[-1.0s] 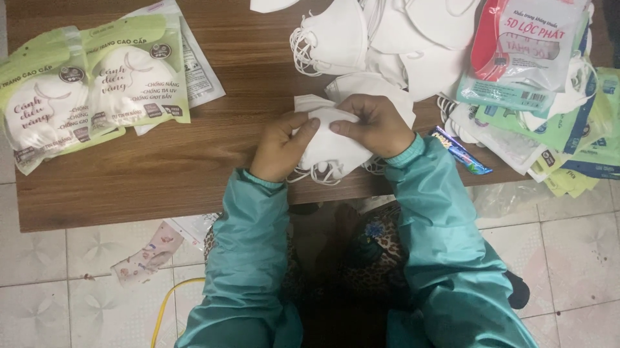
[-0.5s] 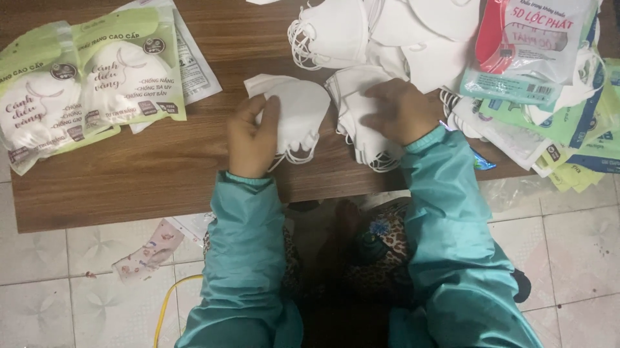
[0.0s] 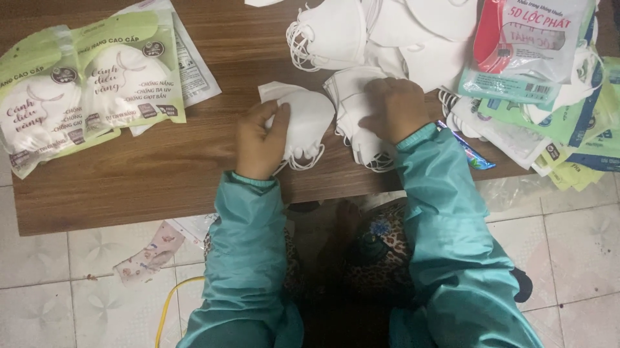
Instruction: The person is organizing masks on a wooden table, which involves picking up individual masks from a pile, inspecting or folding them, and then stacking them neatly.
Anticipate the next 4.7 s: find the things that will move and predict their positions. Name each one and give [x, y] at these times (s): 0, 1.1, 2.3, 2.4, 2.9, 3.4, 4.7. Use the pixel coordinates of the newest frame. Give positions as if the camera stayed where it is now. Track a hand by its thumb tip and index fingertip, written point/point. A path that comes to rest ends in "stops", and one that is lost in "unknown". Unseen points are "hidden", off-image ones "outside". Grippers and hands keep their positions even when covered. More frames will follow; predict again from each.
stack of white masks: [301, 120] [310, 118] [353, 141] [354, 142] [351, 142] [336, 126] [269, 89]
white folded mask: [360, 106] [386, 126] [365, 144] [365, 145] hidden hidden hidden
white folded mask: hidden hidden [357, 83] [357, 83] [357, 83] [357, 83] [347, 110]
left hand: [281, 103]/[288, 105] [290, 104]/[296, 102] [332, 117]/[340, 117] [331, 119]/[340, 119] [332, 120]/[340, 114] [298, 107]/[310, 101] [240, 98]/[237, 82]
right hand: [363, 121]/[368, 87] [406, 99]/[412, 89] [357, 118]/[359, 109] [357, 121]/[360, 108] [351, 137]/[356, 116] [354, 115]/[359, 103] [349, 105]/[355, 87]

